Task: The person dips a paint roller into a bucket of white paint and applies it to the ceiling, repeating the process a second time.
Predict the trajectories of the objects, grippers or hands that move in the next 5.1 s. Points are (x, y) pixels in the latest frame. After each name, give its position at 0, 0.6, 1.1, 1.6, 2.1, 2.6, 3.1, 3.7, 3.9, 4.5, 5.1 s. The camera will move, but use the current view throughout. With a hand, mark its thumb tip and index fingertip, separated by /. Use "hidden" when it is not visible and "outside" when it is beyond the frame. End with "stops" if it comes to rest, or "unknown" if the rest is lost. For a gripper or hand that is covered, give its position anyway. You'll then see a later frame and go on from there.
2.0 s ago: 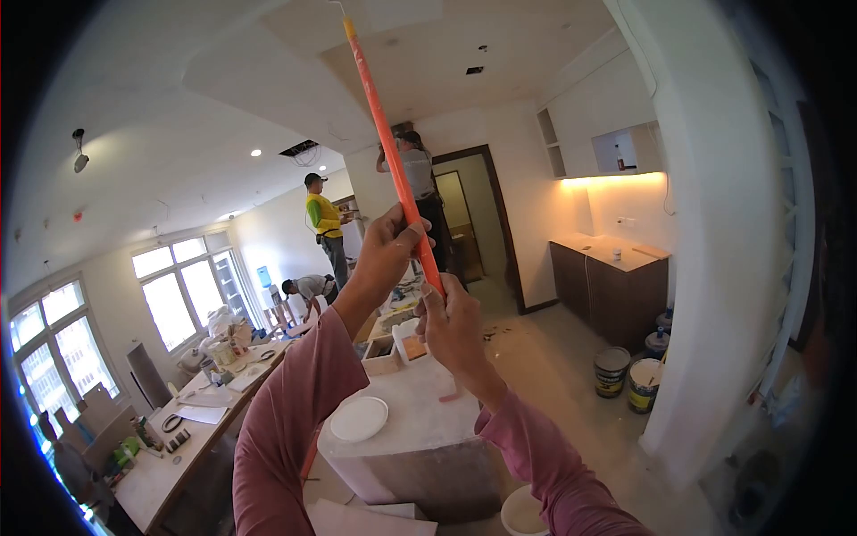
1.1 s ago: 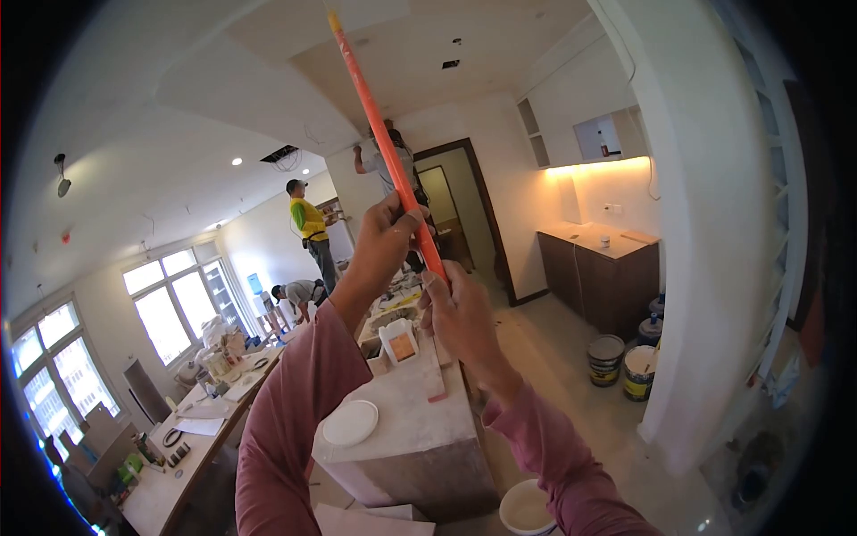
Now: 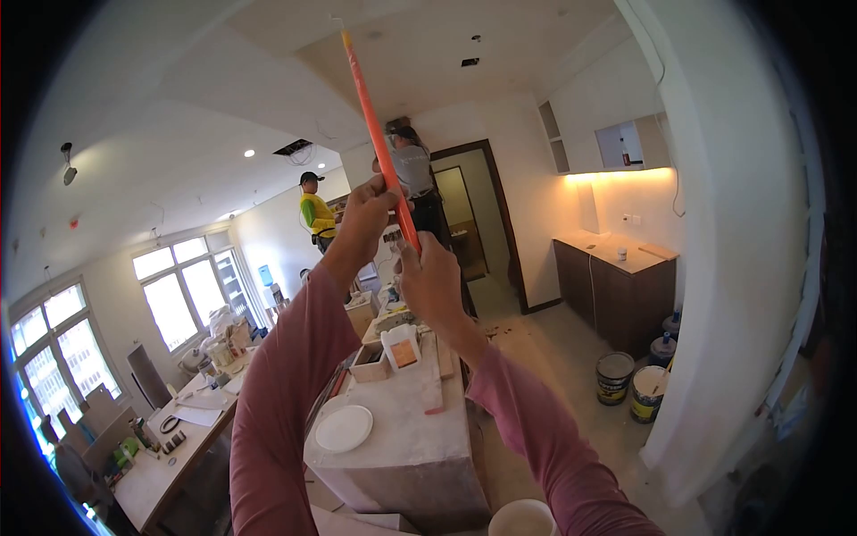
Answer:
paint roller on orange extension pole: (378, 139) (280, 140) (266, 156) (318, 146) (368, 140) (402, 143) (408, 138) (379, 129) (387, 134) (432, 127) (437, 138)
left hand: (398, 190)/(407, 185) (333, 273)/(347, 250) (324, 293)/(340, 274) (350, 222)/(364, 209) (382, 178)/(386, 175) (419, 187)/(425, 184) (429, 190)/(435, 186) (432, 235)/(437, 223) (443, 250)/(443, 244) (478, 222)/(480, 213) (481, 230)/(479, 226)
right hand: (405, 243)/(411, 250) (348, 365)/(352, 359) (335, 386)/(343, 382) (359, 294)/(365, 299) (387, 213)/(390, 221) (426, 228)/(427, 234) (436, 232)/(436, 238) (441, 313)/(436, 312) (449, 332)/(445, 330) (486, 299)/(477, 303) (487, 300)/(480, 299)

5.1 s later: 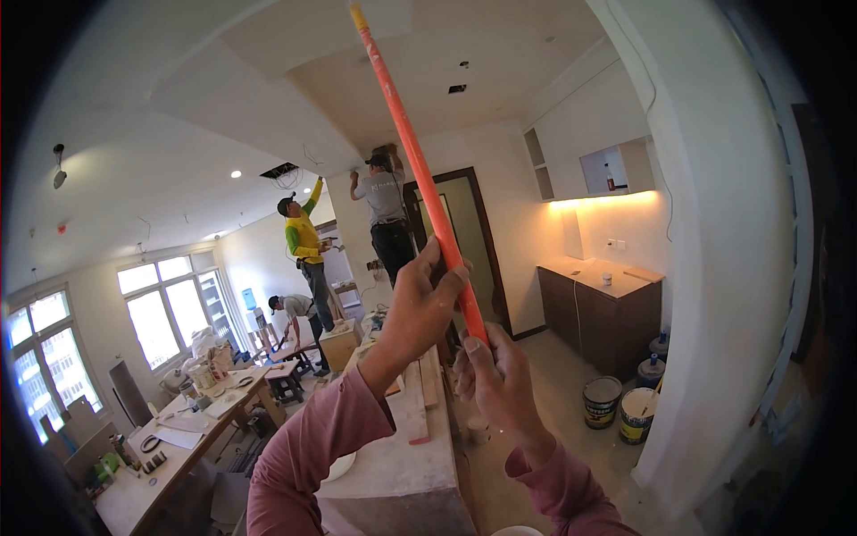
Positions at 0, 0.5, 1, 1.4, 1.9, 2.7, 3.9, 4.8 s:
paint roller on orange extension pole: (420, 169) (414, 159) (412, 154) (403, 149) (374, 136) (460, 140) (448, 136) (449, 127)
left hand: (465, 266)/(463, 262) (447, 228)/(449, 226) (432, 196)/(434, 196) (440, 226)/(441, 220) (434, 260)/(442, 247) (514, 255)/(507, 255) (472, 188)/(473, 191) (508, 248)/(503, 244)
right hand: (471, 339)/(463, 337) (454, 282)/(449, 292) (437, 232)/(435, 247) (447, 284)/(444, 294) (444, 363)/(434, 360) (523, 350)/(509, 353) (480, 237)/(478, 251) (517, 344)/(506, 343)

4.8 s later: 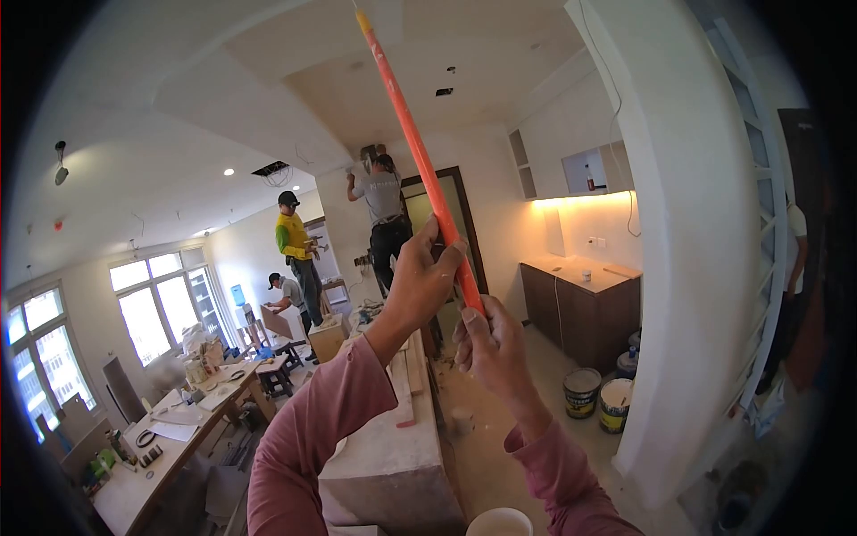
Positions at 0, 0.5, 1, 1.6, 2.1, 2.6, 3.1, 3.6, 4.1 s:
paint roller on orange extension pole: (420, 157) (406, 166) (414, 157) (414, 156) (419, 155) (425, 156) (475, 149) stops
left hand: (461, 243)/(458, 240) (449, 254)/(447, 251) (441, 219)/(441, 215) (428, 197)/(430, 193) (452, 233)/(452, 226) (469, 246)/(466, 238) (505, 227)/(504, 219) (481, 192)/(483, 188) (482, 188)/(484, 187)
right hand: (468, 310)/(462, 311) (456, 320)/(448, 323) (449, 264)/(446, 275) (433, 229)/(433, 239) (459, 291)/(455, 294) (474, 311)/(463, 312) (512, 283)/(507, 289) (490, 227)/(488, 237) (489, 221)/(488, 230)

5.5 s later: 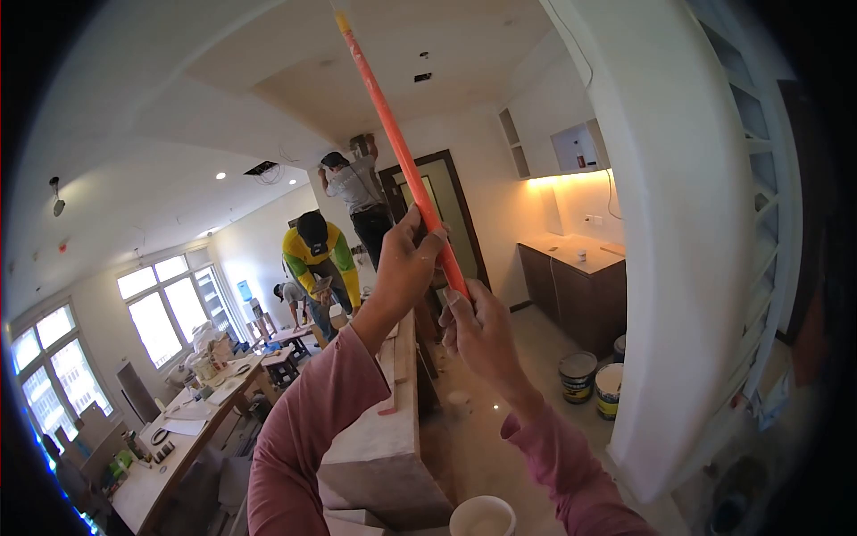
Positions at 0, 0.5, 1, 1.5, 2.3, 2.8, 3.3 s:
paint roller on orange extension pole: (399, 147) (406, 140) (405, 143) (403, 141) (411, 149) (417, 150) (415, 144)
left hand: (443, 231)/(442, 226) (430, 187)/(433, 184) (420, 175)/(424, 173) (443, 208)/(440, 205) (455, 231)/(455, 228) (455, 208)/(452, 208) (434, 175)/(435, 175)
right hand: (450, 292)/(446, 298) (437, 230)/(437, 243) (427, 208)/(427, 220) (450, 255)/(446, 262) (465, 297)/(458, 301) (461, 257)/(457, 268) (442, 206)/(439, 217)

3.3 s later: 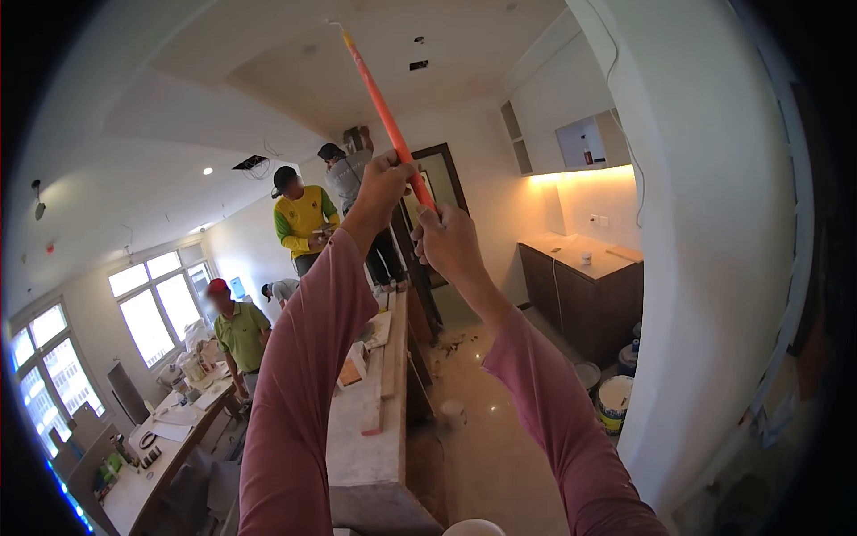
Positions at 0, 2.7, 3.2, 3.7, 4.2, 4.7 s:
paint roller on orange extension pole: (387, 121) (298, 476) (108, 329) (93, 290) (146, 251) (179, 238)
left hand: (414, 164)/(417, 164) outside (160, 473)/(163, 449) (118, 365)/(125, 345) (172, 308)/(180, 304) (200, 286)/(209, 281)
right hand: (422, 207)/(419, 223) outside (177, 499)/(189, 504) (135, 393)/(144, 400) (179, 332)/(187, 342) (207, 308)/(217, 314)

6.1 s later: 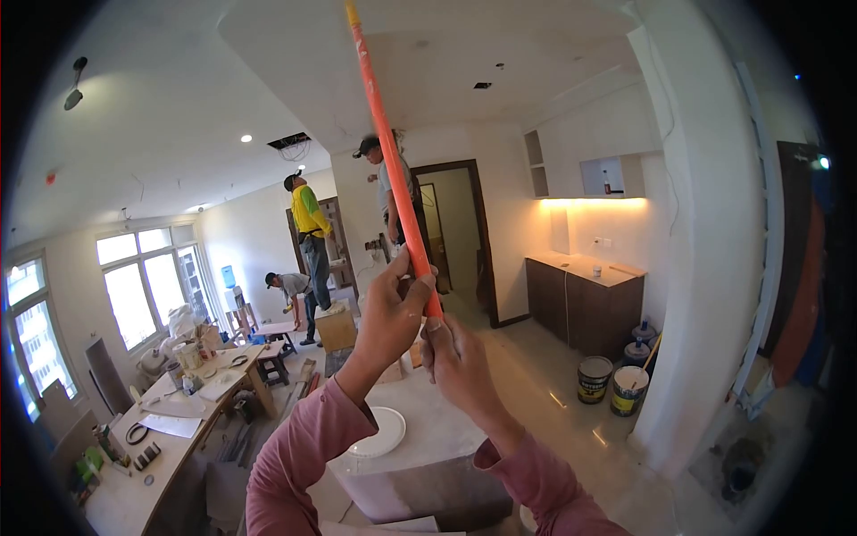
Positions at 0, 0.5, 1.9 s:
left hand: (431, 276)/(427, 256) (434, 275)/(428, 258) (413, 206)/(415, 206)
right hand: (435, 320)/(427, 340) (436, 318)/(430, 335) (416, 228)/(414, 241)

